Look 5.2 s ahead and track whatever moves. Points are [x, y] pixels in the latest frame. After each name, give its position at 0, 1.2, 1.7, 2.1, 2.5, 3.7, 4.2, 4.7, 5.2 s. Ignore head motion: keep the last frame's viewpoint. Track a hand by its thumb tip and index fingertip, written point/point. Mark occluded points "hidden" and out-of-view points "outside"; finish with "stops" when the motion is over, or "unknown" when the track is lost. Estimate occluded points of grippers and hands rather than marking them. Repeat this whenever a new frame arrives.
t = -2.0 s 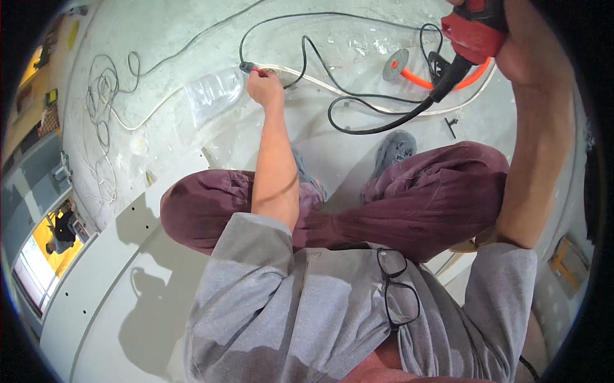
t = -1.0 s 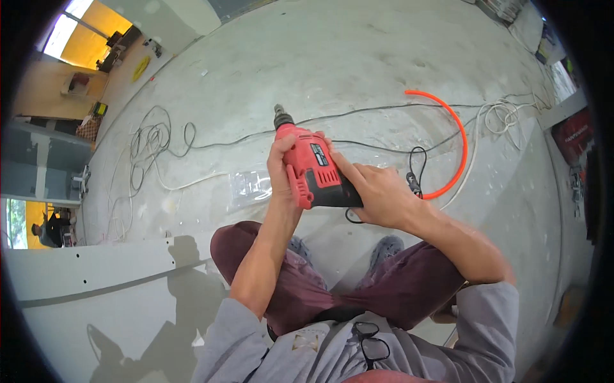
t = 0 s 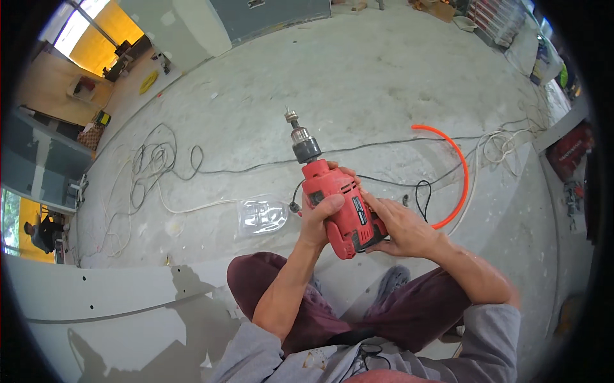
red corded electric drill: [341, 206] [405, 151] [420, 152] [414, 154] [423, 139] [511, 138] hidden hidden hidden
orange flexible conduit with round metal plate: [464, 168] [464, 168] [464, 168] [472, 179] [469, 169] [429, 53] hidden hidden outside
left hand: [340, 199]/[337, 165] [340, 164]/[364, 159] [390, 240]/[401, 216] [387, 232]/[396, 216] [387, 222]/[392, 190] [294, 139]/[278, 117] [79, 305]/[68, 260] [87, 251]/[98, 250] [346, 113]/[273, 130]
right hand: [372, 247]/[366, 187] [400, 189]/[402, 169] [419, 181]/[422, 153] [414, 184]/[417, 155] [419, 172]/[423, 149] [508, 156]/[509, 153] unknown

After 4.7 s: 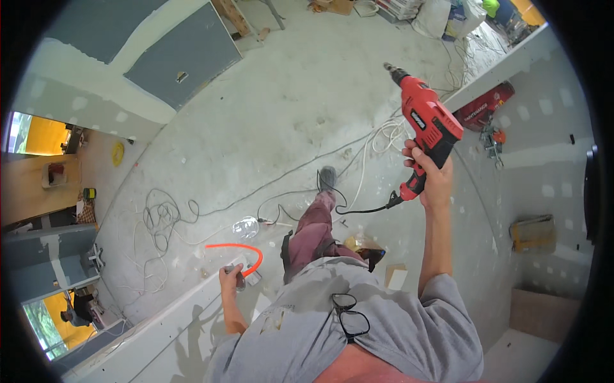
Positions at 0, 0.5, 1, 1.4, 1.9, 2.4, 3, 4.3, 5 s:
red corded electric drill: [428, 118] [396, 122] [360, 87] [313, 37] outside outside [359, 23] [356, 8] [360, 29]
orange flexible conduit with round metal plate: [249, 248] [267, 199] [271, 172] [303, 62] [299, 15] [295, 5] [311, 33] [330, 53] [324, 81]
small wooden block: [263, 34] [263, 34] [263, 34] [263, 34] [263, 34] [263, 34] [263, 34] [320, 169] [366, 208]
left hand: [241, 265]/[233, 267] [272, 223]/[257, 221] [269, 162]/[272, 176] [299, 87]/[301, 93] [326, 28]/[329, 27] [330, 11]/[335, 16] [261, 32]/[255, 29] [330, 156]/[324, 166] [379, 205]/[372, 215]
right hand: [418, 149]/[421, 135] [396, 154]/[394, 139] [370, 112]/[367, 87] [333, 49]/[319, 38] [341, 8]/[336, 6] [349, 6]/[350, 7] [353, 24]/[360, 29] [367, 15]/[367, 15] [376, 41]/[369, 37]

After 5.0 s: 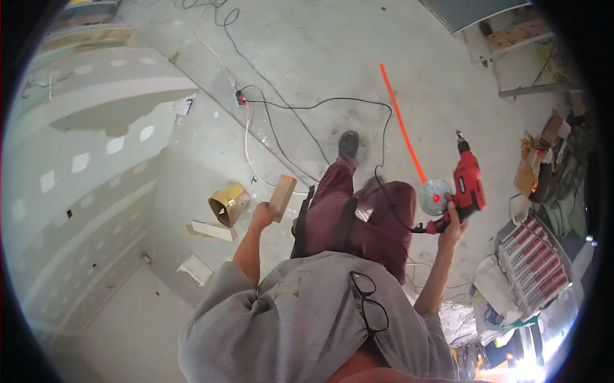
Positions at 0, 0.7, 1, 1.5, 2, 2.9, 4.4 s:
red corded electric drill: [467, 184] [425, 191] [419, 184] [379, 162] [357, 154] [367, 162] [360, 162]
orange flexible conduit with round metal plate: [403, 132] [382, 144] [383, 139] [365, 127] [359, 106] [360, 97] [393, 136]
small wooden block: [281, 197] [293, 153] [312, 149] [320, 145] [322, 144] stops
left hand: [281, 214]/[272, 208] [275, 162]/[279, 145] [294, 147]/[306, 137] [305, 146]/[314, 135] [332, 158]/[339, 146] [324, 134]/[325, 127] [316, 142]/[316, 137]
right hand: [452, 204]/[458, 193] [405, 205]/[413, 198] [400, 195]/[407, 190] [364, 173]/[372, 167] [343, 164]/[357, 157] [353, 172]/[368, 166] [349, 173]/[362, 166]

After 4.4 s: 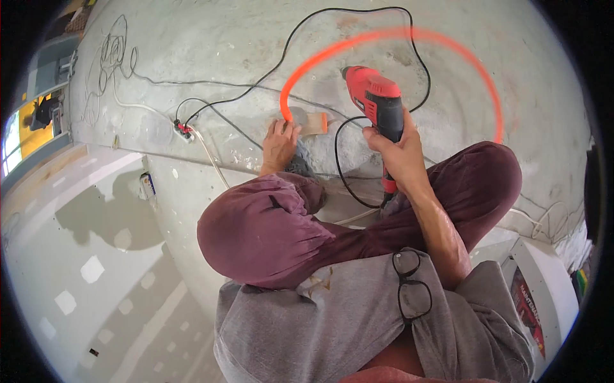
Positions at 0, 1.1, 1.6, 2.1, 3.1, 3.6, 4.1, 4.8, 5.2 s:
red corded electric drill: [374, 98] [337, 136] [329, 168] [334, 144] [317, 129] [311, 139] [304, 140] [293, 137] [297, 139]
orange flexible conduit with round metal plate: [393, 34] [408, 114] [378, 135] [475, 139] [331, 152] [325, 160] [318, 160] [314, 164] [313, 164]
left hand: [300, 130]/[294, 123] [302, 129]/[292, 116] [299, 119]/[287, 105] stops
right hand: [370, 132]/[385, 105] [359, 168]/[357, 119] [371, 203]/[347, 146] [388, 205]/[364, 134] [366, 151]/[325, 106] [363, 166]/[316, 114] [351, 166]/[309, 117] [323, 165]/[296, 116] [331, 171]/[301, 118]

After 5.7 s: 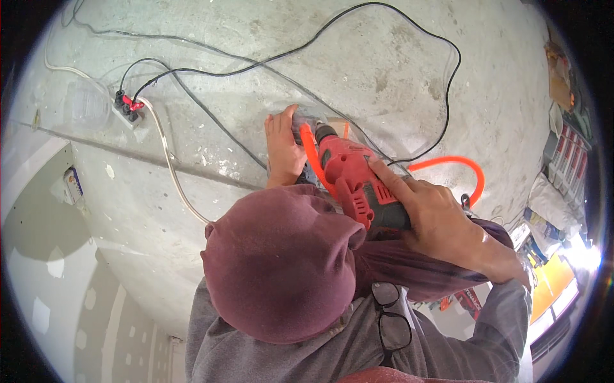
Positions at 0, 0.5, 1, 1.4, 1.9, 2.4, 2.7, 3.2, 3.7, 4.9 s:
red corded electric drill: [357, 180] [361, 186] [361, 187] [358, 190] [360, 193] [406, 156] [405, 165] [375, 189] [363, 193] [350, 188]
orange flexible conduit with round metal plate: [327, 185] [329, 185] [326, 185] [323, 186] [323, 187] [369, 188] [368, 175] [335, 181] [329, 195] [313, 193]
left hand: [311, 126]/[298, 105] [313, 132]/[298, 105] [315, 136]/[297, 106] [315, 136]/[296, 104] [315, 139]/[296, 105] [318, 146]/[303, 104] [316, 140]/[297, 106] [318, 145]/[300, 107] [315, 146]/[301, 109] [311, 133]/[302, 109]
right hand: [398, 229]/[378, 157] [411, 228]/[382, 165] [410, 235]/[383, 171] [403, 235]/[383, 175] [400, 235]/[385, 173] [422, 197]/[430, 148] [425, 201]/[431, 154] [414, 225]/[399, 173] [402, 235]/[388, 175] [381, 234]/[374, 167]

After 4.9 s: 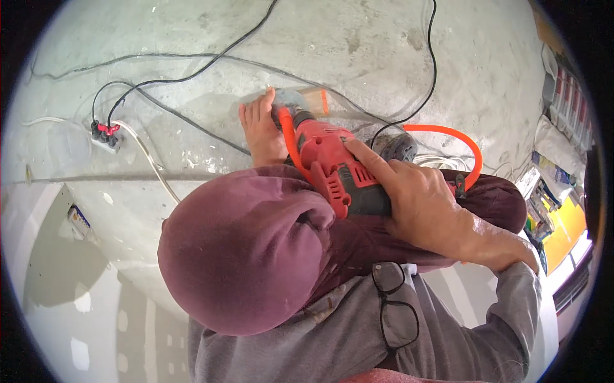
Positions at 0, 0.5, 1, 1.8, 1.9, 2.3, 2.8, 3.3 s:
red corded electric drill: [334, 165] [336, 161] [336, 169] [426, 114] [443, 121] [469, 148] [463, 125] [406, 143]
orange flexible conduit with round metal plate: [303, 172] [307, 171] [305, 171] [369, 167] stops
left hand: [288, 111]/[273, 89] [292, 114]/[273, 90] [288, 114]/[271, 89] [276, 122]/[230, 65] [274, 121]/[222, 30] [409, 169]/[510, 136] [410, 110]/[462, 83] [249, 120]/[231, 87]
right hand: [378, 208]/[354, 138] [384, 211]/[357, 135] [390, 212]/[354, 140] [460, 178]/[481, 112] [464, 177]/[490, 115] [466, 179]/[503, 119] [467, 173]/[497, 112] [446, 184]/[451, 125]

